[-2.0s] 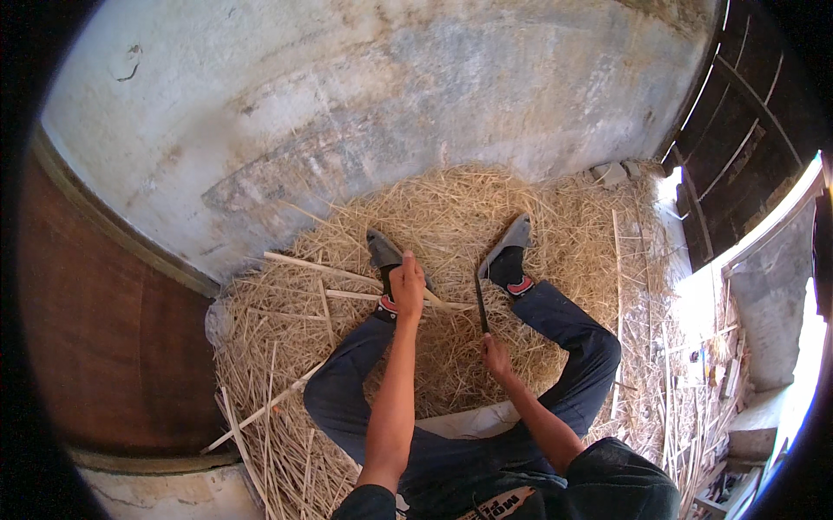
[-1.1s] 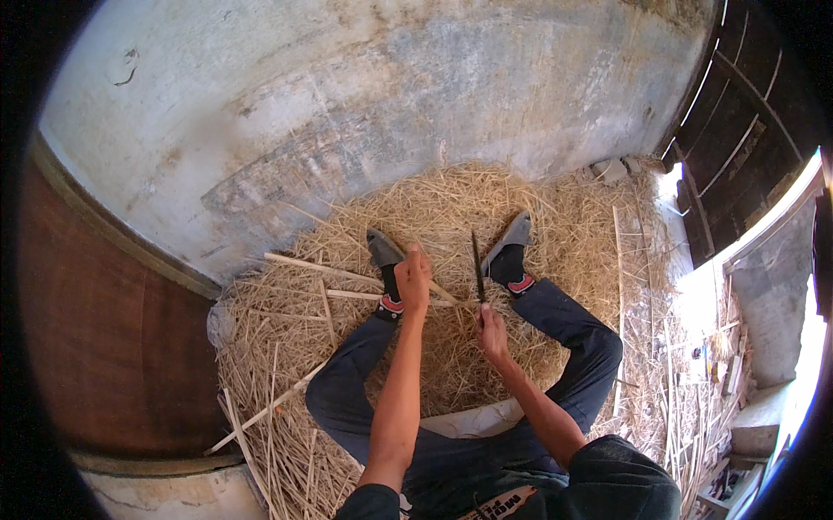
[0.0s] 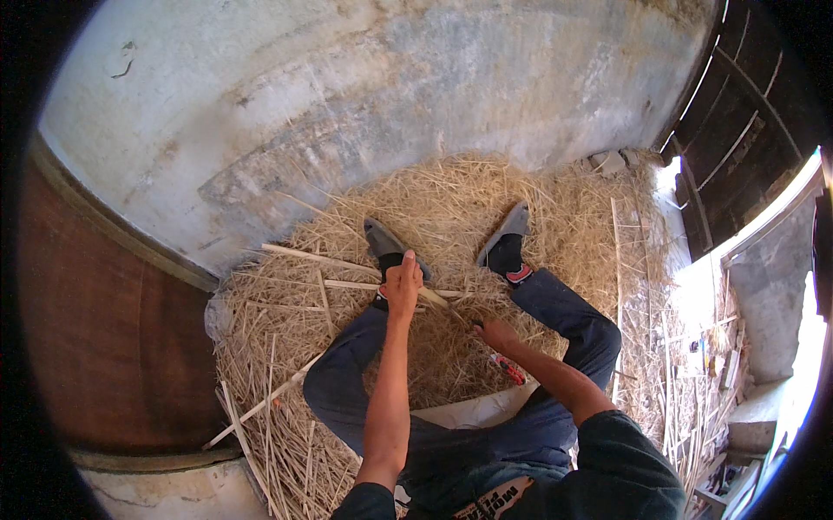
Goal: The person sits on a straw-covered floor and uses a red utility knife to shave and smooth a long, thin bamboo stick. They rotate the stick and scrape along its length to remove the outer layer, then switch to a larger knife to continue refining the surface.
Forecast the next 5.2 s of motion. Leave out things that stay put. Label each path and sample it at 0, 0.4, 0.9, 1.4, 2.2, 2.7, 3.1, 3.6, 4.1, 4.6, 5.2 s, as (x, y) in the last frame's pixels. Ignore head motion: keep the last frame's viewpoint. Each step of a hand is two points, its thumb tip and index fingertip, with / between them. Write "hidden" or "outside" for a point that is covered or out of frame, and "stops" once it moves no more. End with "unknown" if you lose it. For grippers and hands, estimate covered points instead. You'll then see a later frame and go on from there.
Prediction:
long thin bamboo stick: (429, 295) (416, 294) (421, 315) (426, 313) (405, 320) (406, 321) (414, 330) (420, 327) (453, 327) (483, 311) (500, 333)
large black knife: (469, 321) (474, 305) (490, 297) (488, 255) (477, 313) (548, 248) (570, 241) (597, 235) (591, 232) (600, 226) (601, 220)
left hand: (408, 255)/(403, 284) (361, 268)/(371, 298) (377, 291)/(386, 319) (389, 287)/(396, 316) (343, 300)/(356, 327) (257, 366)/(286, 390) (244, 395)/(285, 417) (267, 404)/(294, 407) (373, 423)/(386, 379) (453, 370)/(452, 355) (476, 370)/(483, 393)
right hand: (472, 330)/(485, 331) (481, 324)/(484, 340) (494, 323)/(495, 331) (485, 303)/(485, 302) (489, 335)/(491, 344) (521, 282)/(524, 292) (531, 267)/(548, 272) (542, 261)/(563, 265) (558, 255)/(570, 259) (553, 264)/(570, 263) (556, 270)/(573, 262)

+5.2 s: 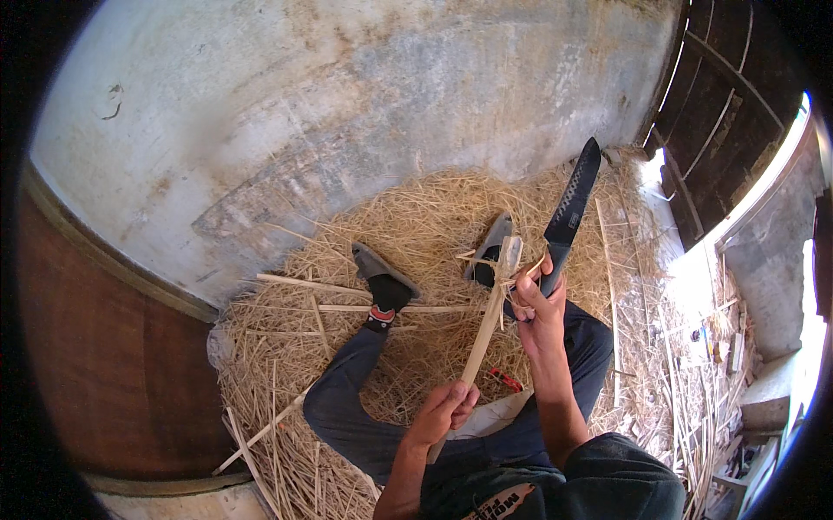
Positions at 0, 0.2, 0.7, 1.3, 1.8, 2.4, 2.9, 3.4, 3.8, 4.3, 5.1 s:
long thin bamboo stick: (480, 343) (469, 343) (442, 341) (454, 338) (475, 323) (462, 326) (461, 315) (470, 316) (468, 306) (468, 311) (496, 325)
large black knife: (565, 224) (541, 227) (445, 324) (454, 279) (503, 234) (445, 319) (474, 237) (463, 272) (510, 236) (499, 229) (507, 230)
left hand: (460, 380)/(470, 403) (452, 378)/(461, 400) (440, 362)/(456, 373) (449, 370)/(463, 381) (455, 388)/(466, 406) (450, 382)/(454, 402) (451, 381)/(457, 399) (456, 381)/(466, 392) (452, 385)/(462, 397) (450, 382)/(462, 396) (447, 412)/(457, 428)
right hand: (522, 278)/(542, 267) (534, 267)/(533, 266) (507, 340)/(517, 322) (509, 300)/(522, 288) (532, 268)/(529, 279) (505, 293)/(520, 280) (512, 267)/(525, 257) (504, 289)/(513, 273) (520, 254)/(528, 257) (523, 266)/(533, 254) (586, 206)/(588, 213)

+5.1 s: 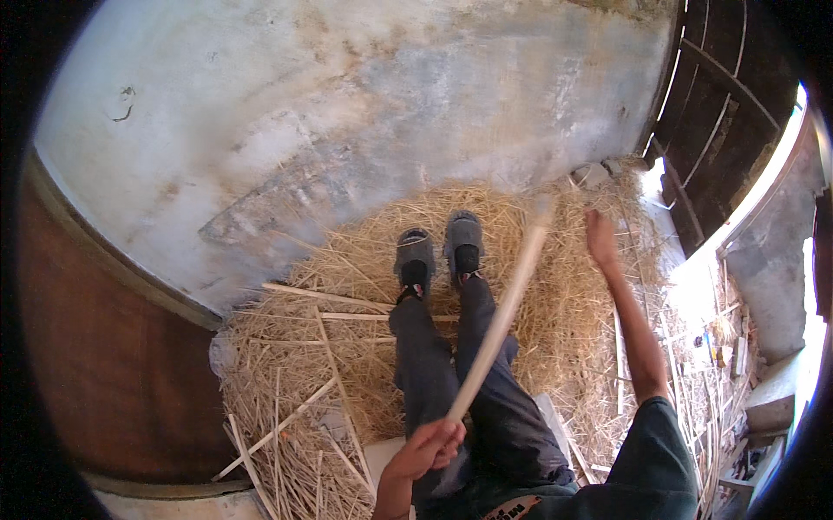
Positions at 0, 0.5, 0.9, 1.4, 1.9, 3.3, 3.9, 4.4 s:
long thin bamboo stick: (497, 331) (479, 316) (473, 314) (401, 298) (417, 276) (445, 261) (410, 367) (433, 349)
large black knife: (505, 224) (514, 217) (498, 215) (578, 333) (561, 348) (548, 341) stops
red utility knife: (503, 384) (503, 384) (503, 384) (503, 384) (503, 384) (542, 319) (523, 316) (533, 279)
left hand: (451, 418)/(461, 434) (448, 397)/(458, 419) (444, 396)/(451, 420) (408, 381)/(424, 396) (408, 382)/(430, 397) (459, 371)/(477, 371) (467, 340)/(471, 327) (507, 401)/(508, 375)
right hand: (582, 215)/(584, 222) (547, 269)/(554, 272) (543, 271)/(546, 269) (577, 329)/(577, 335) (548, 372)/(556, 367) (548, 321)/(549, 316) (516, 325)/(507, 320) (547, 285)/(541, 293)

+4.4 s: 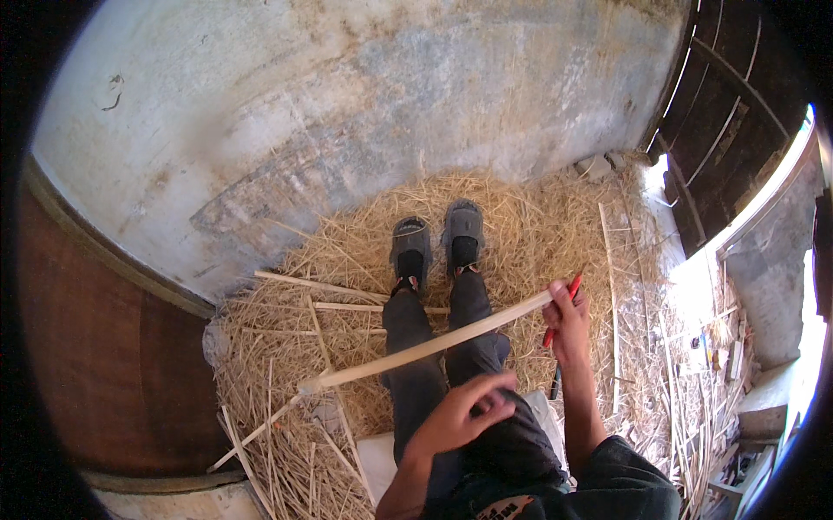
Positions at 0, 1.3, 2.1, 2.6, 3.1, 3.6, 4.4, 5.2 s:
long thin bamboo stick: (432, 346) (489, 216) (499, 209) (506, 209) (538, 260) (480, 222) (501, 220) (493, 233)
red utility knife: (562, 309) (508, 351) (492, 358) (493, 360) (573, 280) (496, 359) (491, 357) (505, 355)
left hand: (508, 404)/(509, 376) (494, 370)/(442, 338) (492, 357)/(463, 352) (488, 359)/(460, 358) (497, 381)/(472, 383) (486, 369)/(453, 362) (480, 362)/(456, 365) (483, 371)/(461, 367)
right hand: (554, 284)/(548, 291) (502, 359)/(499, 328) (487, 368)/(488, 338) (486, 370)/(488, 338) (556, 275)/(563, 263) (488, 368)/(491, 342) (488, 357)/(491, 333) (493, 361)/(499, 339)

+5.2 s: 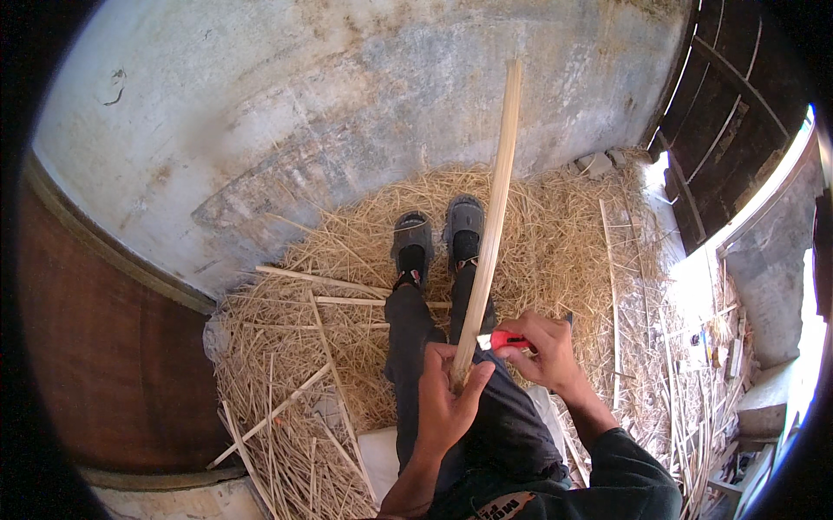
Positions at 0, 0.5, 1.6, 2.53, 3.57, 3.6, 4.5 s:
long thin bamboo stick: (495, 225) (499, 218) (487, 232) (536, 269) (479, 220) (480, 219) (541, 263)
red utility knife: (509, 341) (497, 348) (512, 334) (574, 244) (507, 337) (501, 344) (584, 256)
left hand: (485, 362)/(463, 358) (486, 354)/(463, 358) (474, 364)/(473, 365) (486, 388)/(480, 397) (496, 358)/(473, 369) (496, 358)/(476, 367) (503, 386)/(487, 392)
right hand: (495, 352)/(501, 330) (488, 360)/(491, 336) (502, 341)/(506, 321) (562, 240)/(564, 237) (494, 354)/(498, 327) (493, 357)/(496, 331) (566, 257)/(568, 244)

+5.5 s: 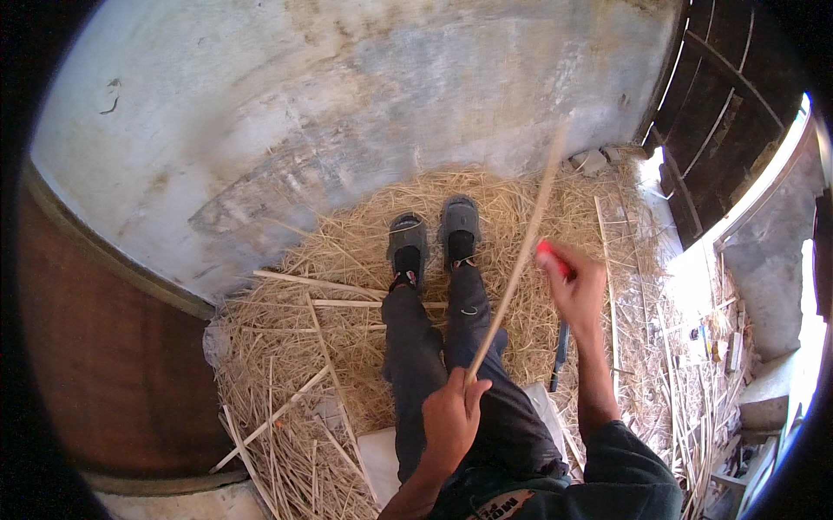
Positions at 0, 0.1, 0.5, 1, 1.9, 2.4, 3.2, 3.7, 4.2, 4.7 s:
long thin bamboo stick: (523, 256) (545, 264) (482, 226) (496, 225) (509, 235) (490, 265) (444, 263) (424, 253) (496, 199) (530, 182)
red utility knife: (553, 259) (574, 242) (504, 341) (485, 353) (489, 347) (579, 253) (591, 306) (581, 312) (608, 302) (612, 286)
left hand: (486, 378)/(472, 385) (484, 389)/(475, 396) (469, 361)/(459, 354) (498, 362)/(460, 350) (485, 361)/(457, 361) (443, 379)/(447, 392) (411, 393)/(435, 407) (407, 384)/(437, 400) (457, 360)/(495, 375) (477, 337)/(522, 360)
right hand: (541, 262)/(544, 254) (558, 240)/(559, 236) (492, 349)/(495, 328) (482, 363)/(477, 343) (482, 354)/(484, 338) (568, 251)/(569, 247) (577, 308)/(592, 308) (563, 328)/(583, 310) (593, 311)/(605, 302) (594, 280)/(601, 277)

